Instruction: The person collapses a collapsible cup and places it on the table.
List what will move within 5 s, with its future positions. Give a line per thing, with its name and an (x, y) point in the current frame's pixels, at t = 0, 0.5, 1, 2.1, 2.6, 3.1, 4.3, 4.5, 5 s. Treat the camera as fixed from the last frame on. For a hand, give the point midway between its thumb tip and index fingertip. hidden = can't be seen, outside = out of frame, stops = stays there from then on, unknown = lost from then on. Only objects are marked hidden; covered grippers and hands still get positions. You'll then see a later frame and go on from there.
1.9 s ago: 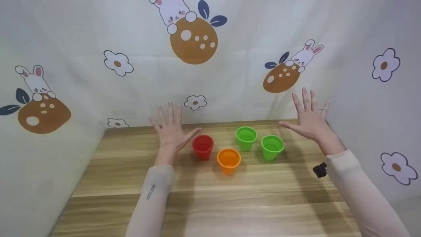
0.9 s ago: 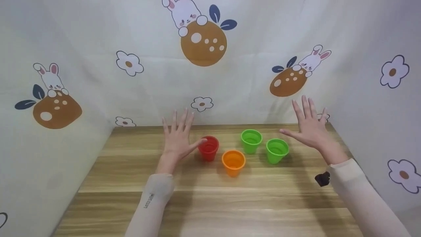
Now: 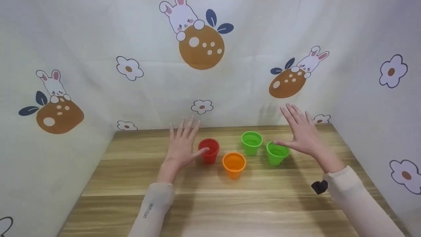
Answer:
right hand: (274, 127) (270, 135) (262, 143) (243, 162) (238, 163) (238, 162) (239, 159) (238, 160) (236, 163)

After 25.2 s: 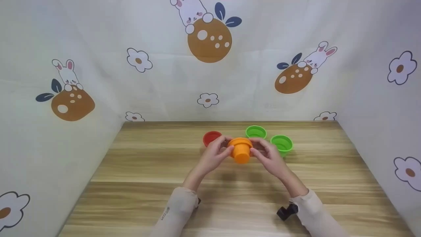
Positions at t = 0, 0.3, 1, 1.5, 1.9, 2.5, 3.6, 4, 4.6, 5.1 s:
left hand: (233, 147) (233, 146) (233, 147) (235, 148) (232, 147) (233, 149) (235, 154) (234, 155) (238, 152) (237, 155)
right hand: (246, 147) (247, 148) (247, 147) (246, 147) (246, 146) (246, 146) (243, 152) stops

